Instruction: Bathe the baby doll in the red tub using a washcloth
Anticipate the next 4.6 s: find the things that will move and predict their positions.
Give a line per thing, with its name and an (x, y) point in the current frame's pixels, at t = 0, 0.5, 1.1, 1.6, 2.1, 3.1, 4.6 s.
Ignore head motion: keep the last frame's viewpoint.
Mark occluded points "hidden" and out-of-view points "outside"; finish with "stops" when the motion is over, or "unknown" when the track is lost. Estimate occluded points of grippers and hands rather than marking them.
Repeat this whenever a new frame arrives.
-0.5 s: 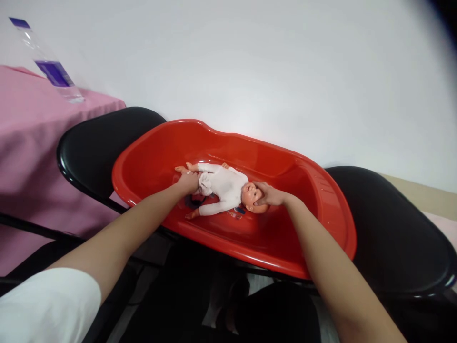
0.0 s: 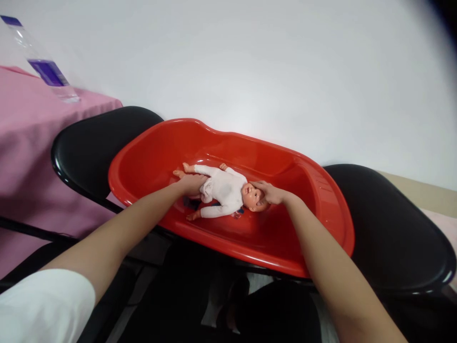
white patterned washcloth: hidden hidden (230, 185) (233, 186) (237, 188) hidden (232, 205)

